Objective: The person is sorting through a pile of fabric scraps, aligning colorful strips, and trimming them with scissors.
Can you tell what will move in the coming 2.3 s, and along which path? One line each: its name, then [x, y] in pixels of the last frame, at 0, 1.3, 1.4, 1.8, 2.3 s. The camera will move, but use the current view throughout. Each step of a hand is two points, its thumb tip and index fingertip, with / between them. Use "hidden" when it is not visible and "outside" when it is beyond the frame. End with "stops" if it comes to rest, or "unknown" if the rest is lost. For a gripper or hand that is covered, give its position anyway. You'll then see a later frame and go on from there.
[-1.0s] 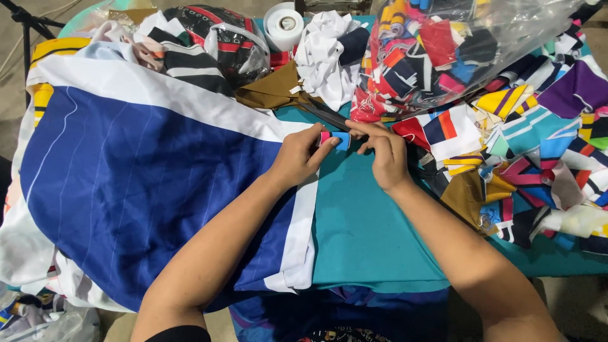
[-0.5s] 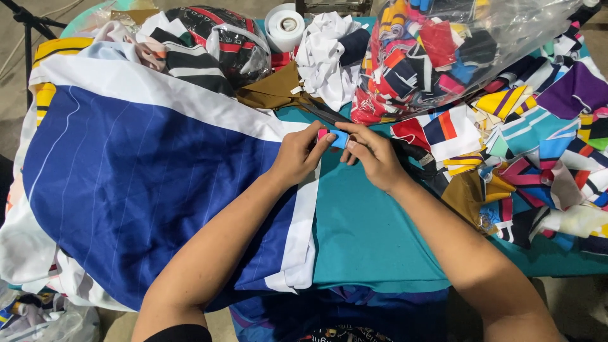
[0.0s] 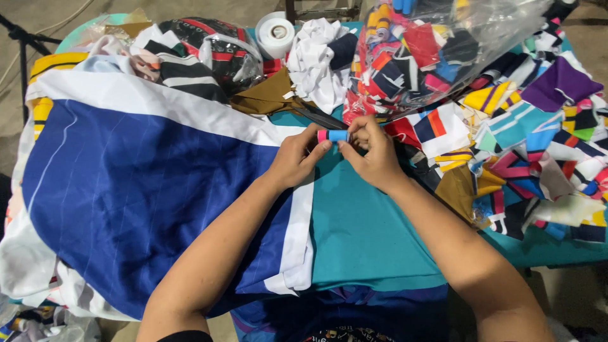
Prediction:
large blue fabric with white border: [160, 190] [160, 190] [160, 190] [160, 190] [174, 187]
left hand: [328, 141]/[325, 142] [331, 148]/[326, 154] [331, 149]/[326, 154] [296, 187]/[284, 172] [311, 201]/[315, 195]
right hand: [343, 144]/[352, 133] [384, 168]/[393, 158] [388, 153]/[378, 129] [361, 171]/[338, 165] [310, 212]/[296, 191]

